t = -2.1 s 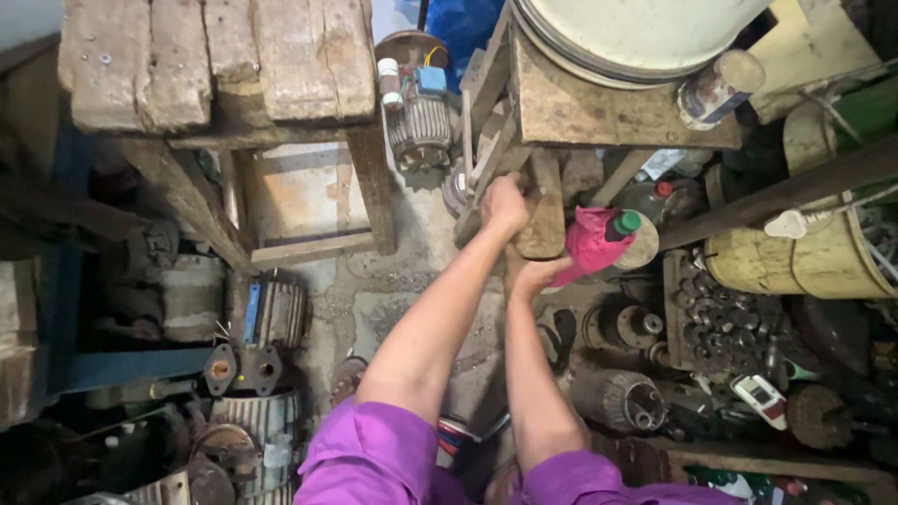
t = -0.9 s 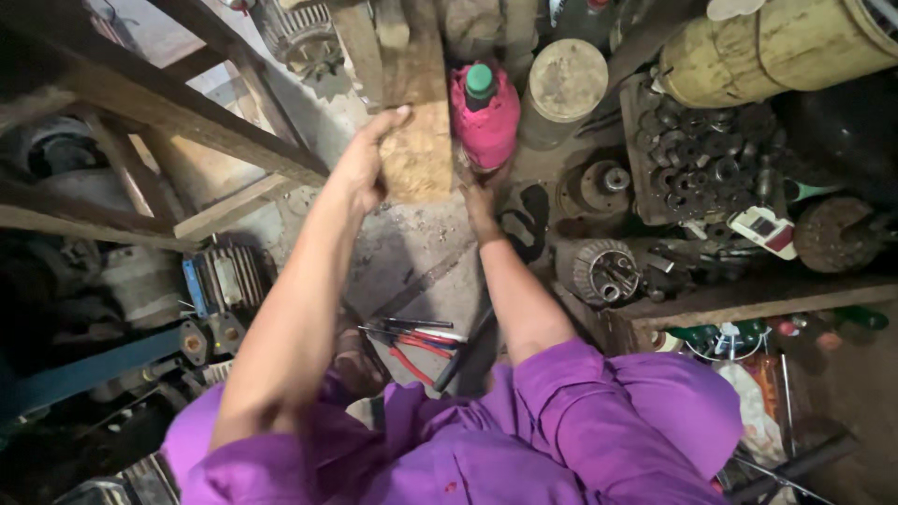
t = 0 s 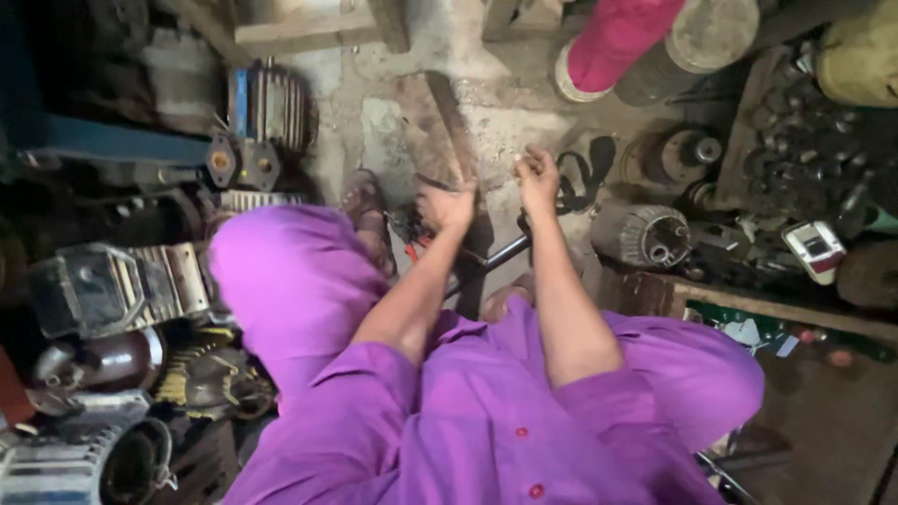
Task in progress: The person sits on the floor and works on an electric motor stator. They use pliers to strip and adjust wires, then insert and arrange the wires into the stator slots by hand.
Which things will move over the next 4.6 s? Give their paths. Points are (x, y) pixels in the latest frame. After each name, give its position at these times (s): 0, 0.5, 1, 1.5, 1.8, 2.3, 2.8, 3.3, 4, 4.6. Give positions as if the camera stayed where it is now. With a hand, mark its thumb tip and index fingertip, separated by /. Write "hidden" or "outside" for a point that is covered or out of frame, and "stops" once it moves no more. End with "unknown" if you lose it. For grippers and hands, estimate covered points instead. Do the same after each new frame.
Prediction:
wooden block: (438, 129) (462, 129) (445, 157) stops
finned blue-grey motor stator housing with handle: (81, 457) (81, 457) (81, 457) (81, 457) (81, 457) (48, 467) (83, 438) (82, 478) (151, 260) (208, 131)
left hand: (475, 180)/(411, 177) (515, 178)/(482, 169) (425, 75)/(425, 16) (209, 365)/(202, 328) (163, 413)/(159, 373) (49, 481)/outside outside outside outside (62, 82)/(130, 91)
right hand: (513, 145)/(524, 131) (529, 146)/(537, 135) (554, 80)/(559, 72) (558, 50)/(557, 55) (559, 56)/(553, 62) (564, 46)/(564, 55) (677, 89)/(675, 73) (811, 197)/(817, 181) (765, 204)/(771, 193) (675, 226)/(692, 212)

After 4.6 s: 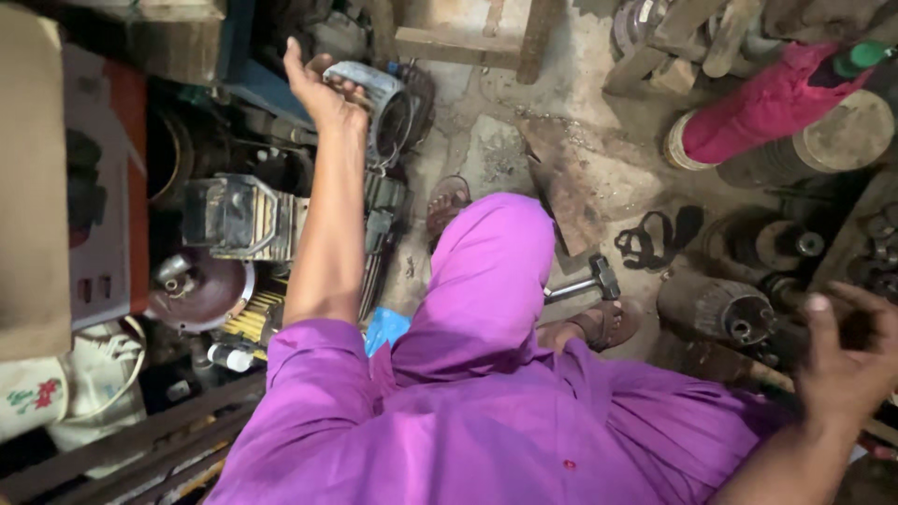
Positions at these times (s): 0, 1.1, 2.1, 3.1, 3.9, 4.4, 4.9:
finned blue-grey motor stator housing with handle: (373, 112) (581, 173) (552, 187) (567, 198) (575, 197) (581, 213) (585, 214)
steel hammer with dark handle: (581, 286) (581, 286) (581, 286) (581, 286) (590, 288) (667, 270) (603, 237)
left hand: (282, 42)/(324, 62) (620, 107)/(604, 119) (558, 216)/(555, 233) (568, 224)/(513, 171) (569, 228)/(529, 168) (576, 225)/(546, 196) (581, 226)/(552, 204)
right hand: (812, 305)/(832, 297) (655, 290)/(711, 241) (654, 321)/(706, 267) unknown

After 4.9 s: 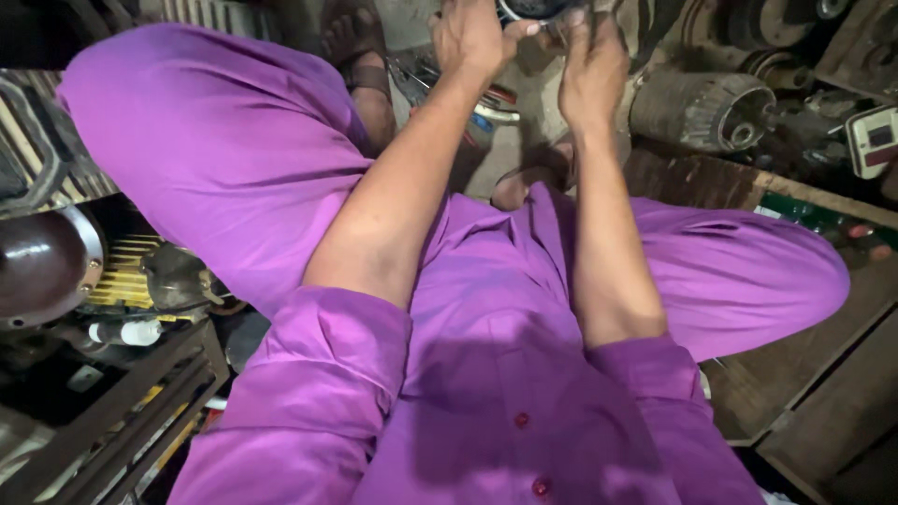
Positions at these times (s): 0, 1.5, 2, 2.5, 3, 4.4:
finned blue-grey motor stator housing with handle: (536, 7) outside outside outside outside outside
steel hammer with dark handle: (582, 35) outside outside outside outside (550, 105)
right hand: (581, 19)/(588, 12) outside outside outside outside/(630, 2) (521, 85)/(550, 76)

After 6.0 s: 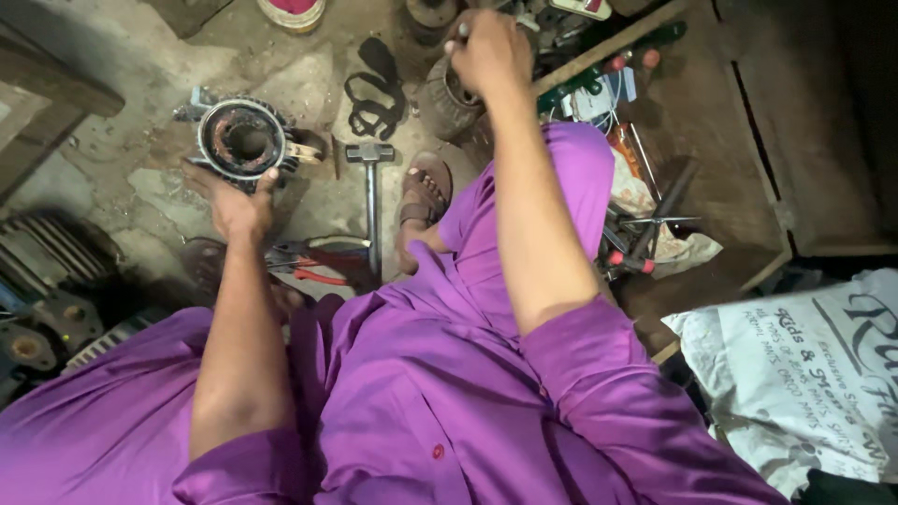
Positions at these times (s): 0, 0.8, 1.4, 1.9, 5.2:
finned blue-grey motor stator housing with handle: (246, 140) (239, 143) (242, 122) (245, 123) hidden
red-handled screwdriver: hidden hidden hidden (697, 64) (385, 124)
left hand: (278, 172)/(172, 159) (271, 174)/(176, 164) (262, 140)/(192, 156) (149, 104)/(141, 133) unknown
right hand: (448, 45)/(456, 32) (618, 29)/(653, 14) (629, 23)/(655, 33) (666, 58)/(682, 23) (390, 134)/(390, 111)

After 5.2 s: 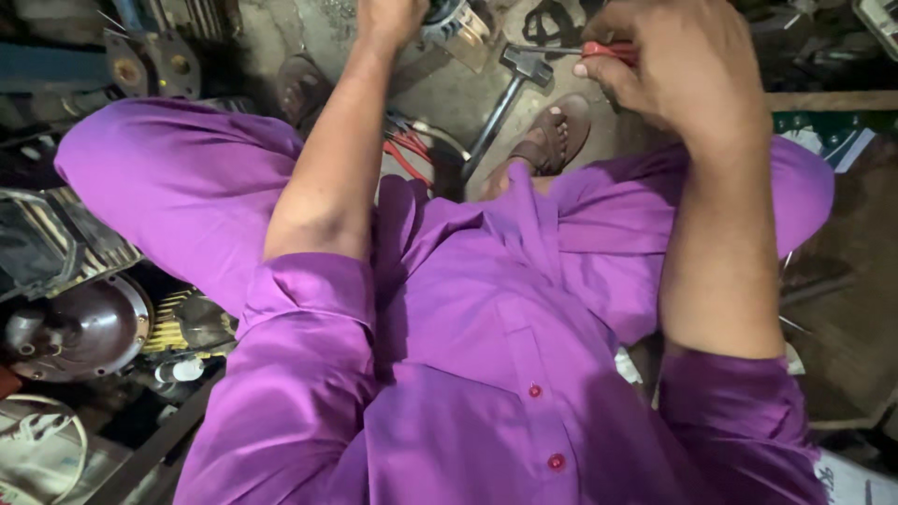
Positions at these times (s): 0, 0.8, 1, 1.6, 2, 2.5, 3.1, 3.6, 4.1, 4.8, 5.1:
finned blue-grey motor stator housing with handle: hidden hidden outside outside outside outside outside outside (441, 0) (450, 5) (451, 12)
red-handled screwdriver: (586, 50) (587, 44) (592, 37) (591, 30) (593, 11) (590, 23) outside outside outside outside outside
right hand: (584, 67)/(601, 39) (589, 67)/(613, 31) (584, 58)/(610, 25) (588, 53)/(616, 16) (599, 29)/outside (593, 43)/(605, 6) outside outside outside outside outside

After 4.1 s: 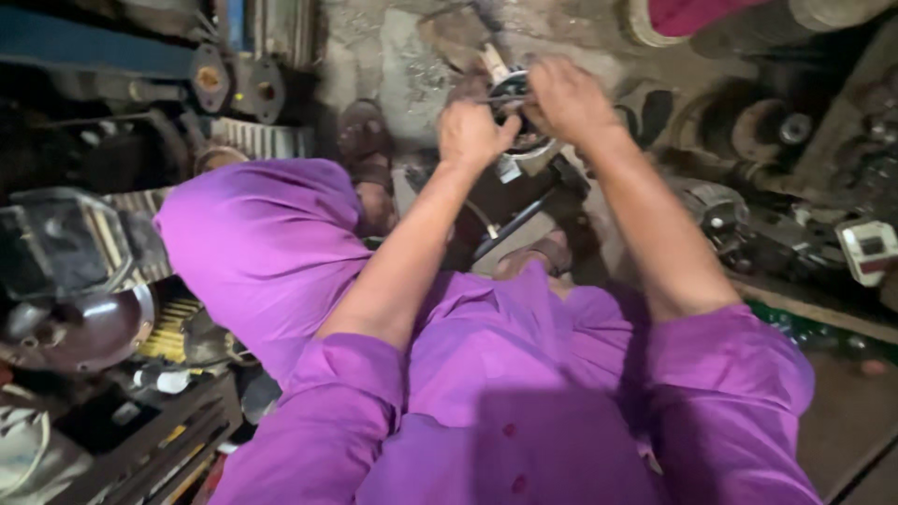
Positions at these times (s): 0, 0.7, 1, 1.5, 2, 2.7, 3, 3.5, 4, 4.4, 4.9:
finned blue-grey motor stator housing with handle: (519, 115) (522, 114) (520, 119) (517, 114) (519, 130) (523, 122) (507, 137) (522, 108) (516, 99) stops
red-handled screwdriver: (525, 97) (523, 66) (512, 71) (567, 151) (551, 162) (538, 154) (555, 165) (588, 187) (630, 213) (621, 216) (620, 206)
left hand: (513, 116)/(479, 67) (519, 106)/(492, 82) (516, 100)/(488, 83) (517, 131)/(491, 70) (512, 166)/(501, 116) (515, 164)/(499, 104) (514, 165)/(506, 81) (507, 160)/(502, 62) (516, 113)/(514, 96) (522, 83)/(516, 77) (538, 97)/(514, 80)
right hand: (529, 106)/(537, 82) (538, 97)/(540, 68) (525, 109)/(531, 71) (558, 165)/(577, 140) (548, 177)/(554, 163) (540, 174)/(536, 149) (518, 127)/(522, 120) (585, 169)/(588, 168) (628, 229)/(639, 203) (619, 229)/(629, 204) (615, 221)/(625, 196)

